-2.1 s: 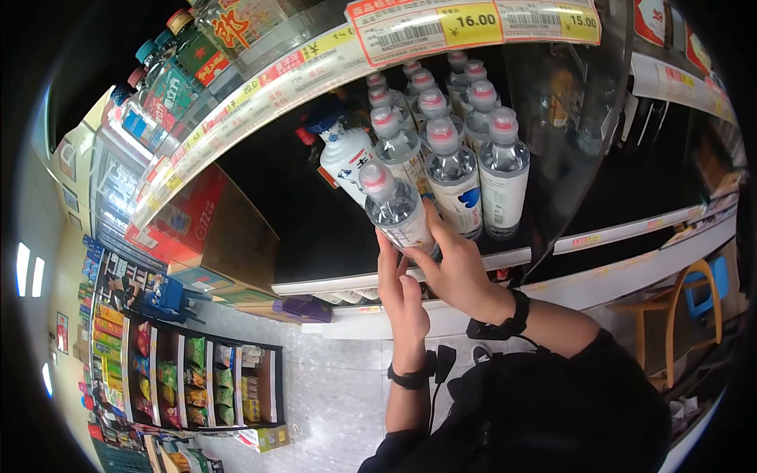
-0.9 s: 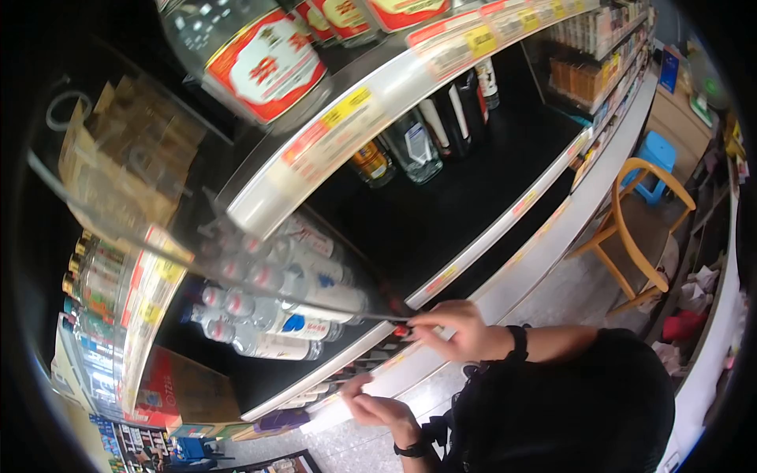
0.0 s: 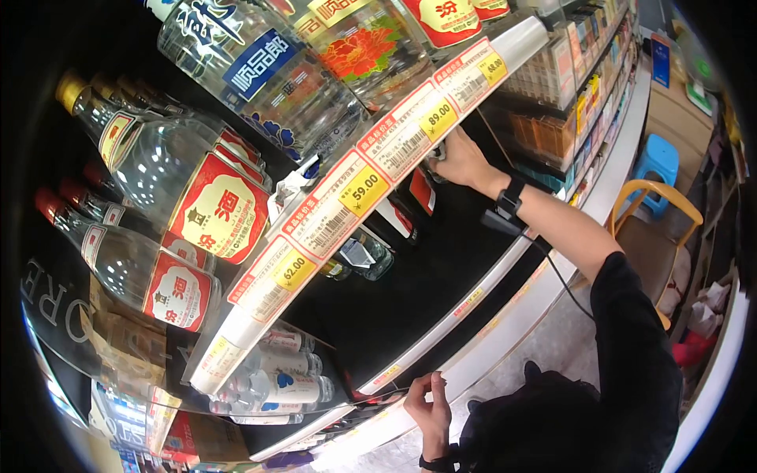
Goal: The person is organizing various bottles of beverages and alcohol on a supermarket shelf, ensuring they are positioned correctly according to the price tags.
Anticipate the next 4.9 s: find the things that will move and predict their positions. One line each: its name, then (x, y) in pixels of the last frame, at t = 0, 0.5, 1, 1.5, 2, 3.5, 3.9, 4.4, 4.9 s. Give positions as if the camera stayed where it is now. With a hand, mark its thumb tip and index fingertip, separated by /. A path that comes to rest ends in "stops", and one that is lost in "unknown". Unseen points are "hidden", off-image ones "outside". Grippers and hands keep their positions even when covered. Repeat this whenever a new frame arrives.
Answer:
clear pink-capped bottle with colorful label: (436, 154) (446, 171) (523, 206) (465, 433) outside (259, 390) (267, 408) stops
left hand: (434, 371)/(437, 374) (445, 375)/(446, 380) (480, 386)/(478, 385) (408, 442)/(398, 440) outside/(306, 467) (262, 422)/(268, 396) (316, 449)/(327, 429) (399, 343)/(419, 346) (413, 319)/(426, 322)
right hand: (432, 155)/(441, 112) (423, 155)/(433, 126) (521, 213)/(525, 183) (479, 461)/(511, 361) outside/(302, 452) (296, 427)/(284, 405) (353, 417)/(342, 416) (430, 221)/(450, 179) (379, 163)/(385, 144)

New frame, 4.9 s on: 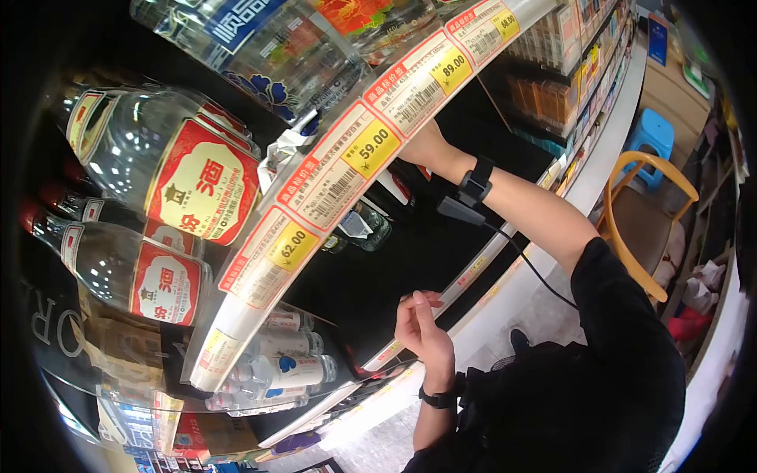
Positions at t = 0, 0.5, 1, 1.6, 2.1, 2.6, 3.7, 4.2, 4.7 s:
dark flat liquor bottle with red label: (414, 169) (433, 191) (466, 286) (413, 445) (386, 454) outside (249, 428) (241, 419) (234, 414)
left hand: (416, 294)/(430, 296) (439, 279)/(446, 274) (500, 320)/(425, 289) (456, 424)/(392, 423) (401, 416)/(393, 372) (366, 455)/(361, 432) (293, 424)/(273, 402) (295, 415)/(278, 397) (274, 402)/(269, 401)
right hand: (371, 132)/(376, 112) (433, 126)/(430, 126) (523, 239)/(521, 237) (449, 461)/(478, 440) outside outside (230, 416)/(238, 415) (227, 406)/(236, 394) (263, 425)/(268, 390)

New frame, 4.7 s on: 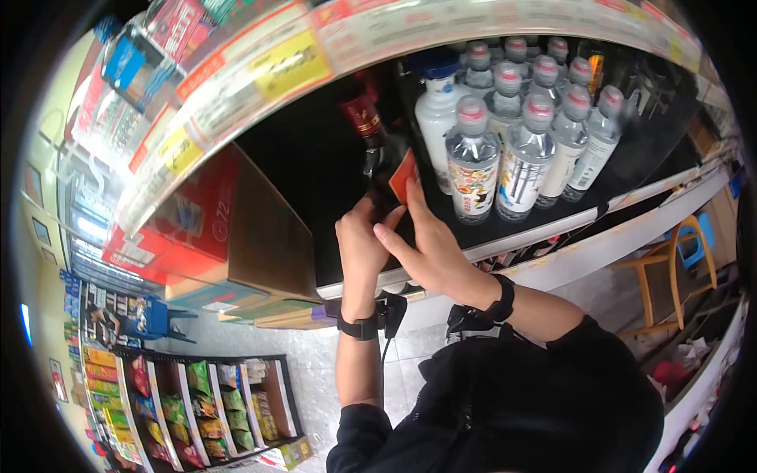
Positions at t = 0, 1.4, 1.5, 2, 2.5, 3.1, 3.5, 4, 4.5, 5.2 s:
red wine bottle with red foil and white label: hidden (648, 89) (648, 89) (648, 89) (648, 89) (649, 113) (673, 111) (689, 146) (705, 205) (671, 305)
left hand: (400, 205)/(383, 203) (505, 286)/(497, 301) (507, 281)/(497, 295) (550, 267)/(544, 272) (631, 238)/(625, 244) (654, 196)/(649, 202) (655, 137)/(628, 113) (641, 129)/(625, 132) (654, 188)/(638, 178) (595, 272)/(597, 267)
right hand: (380, 230)/(416, 176) (570, 261)/(565, 262) (566, 252)/(562, 257) (597, 226)/(597, 243) (651, 104)/(656, 85) (637, 86)/(636, 67) (659, 68)/(654, 52) (703, 132)/(703, 141) (736, 219)/(732, 227) (727, 314)/(721, 315)

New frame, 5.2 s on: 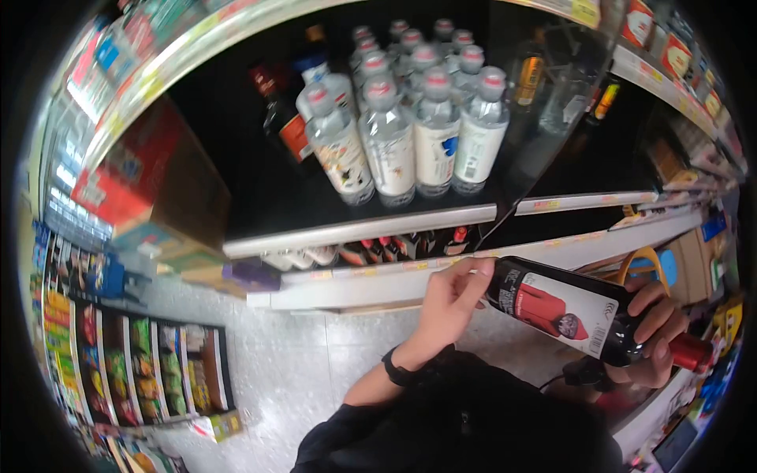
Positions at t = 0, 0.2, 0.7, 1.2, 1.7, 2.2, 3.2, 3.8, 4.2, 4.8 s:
red wine bottle with red foil and white label: (574, 315) (542, 334) (325, 251) (287, 168) (286, 150) (284, 148) (305, 100) stops
left hand: (489, 263)/(499, 262) (443, 290)/(461, 292) (353, 291)/(320, 234) (335, 215)/(301, 176) (333, 200)/(310, 168) (335, 187)/(310, 161) (323, 195)/(297, 167) (551, 278)/(547, 275) (590, 268)/(588, 265) (604, 206)/(600, 203)
right hand: (662, 344)/(653, 345) (637, 362)/(629, 356) (363, 277)/(370, 275) (263, 127)/(276, 141) (255, 103)/(283, 107) (265, 89)/(296, 79) (459, 226)/(464, 224) (614, 312)/(610, 314) (623, 288)/(621, 290) (619, 109)/(631, 101)

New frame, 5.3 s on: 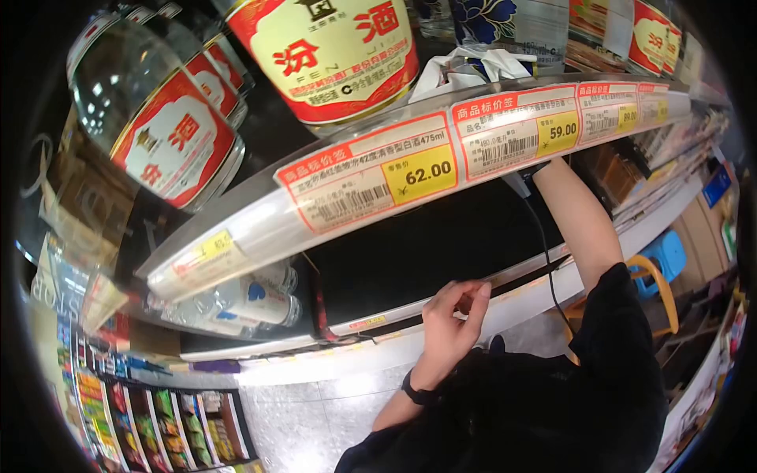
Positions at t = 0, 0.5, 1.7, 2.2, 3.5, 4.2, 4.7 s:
clear liquor bottle with gold cap and shiny yellow label: hidden (494, 183) outside (230, 426) (185, 321) (183, 338) (183, 338)
left hand: (487, 285)/(482, 284) (492, 279)/(497, 282) (382, 420)/(378, 383) (279, 401)/(247, 382) (233, 339)/(223, 318) (220, 344)/(209, 334) (346, 387)/(343, 382)
right hand: (478, 69)/(483, 54) (543, 119)/(543, 106) outside (260, 453)/(258, 428) (183, 304)/(188, 289) (257, 366)/(256, 361) (449, 442)/(453, 440)

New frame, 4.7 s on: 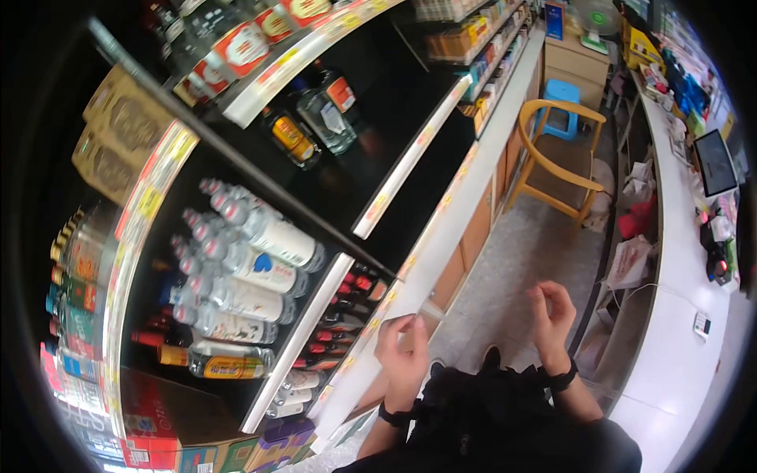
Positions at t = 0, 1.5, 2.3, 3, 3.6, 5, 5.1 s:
clear glass bottle with blue cap: (325, 119) (343, 141) (366, 157) (396, 186) (439, 282) (213, 394) (211, 389)
left hand: (417, 318)/(412, 316) (336, 112)/(277, 139) (337, 147)/(319, 162) (399, 168)/(357, 174) (472, 294)/(385, 278) (217, 387)/(189, 395) (215, 378)/(188, 388)
right hand: (536, 286)/(537, 284) (474, 132)/(473, 128) (457, 144)/(437, 126) (457, 198)/(444, 173) (483, 294)/(475, 285) (261, 424)/(245, 403) (256, 419)/(241, 403)

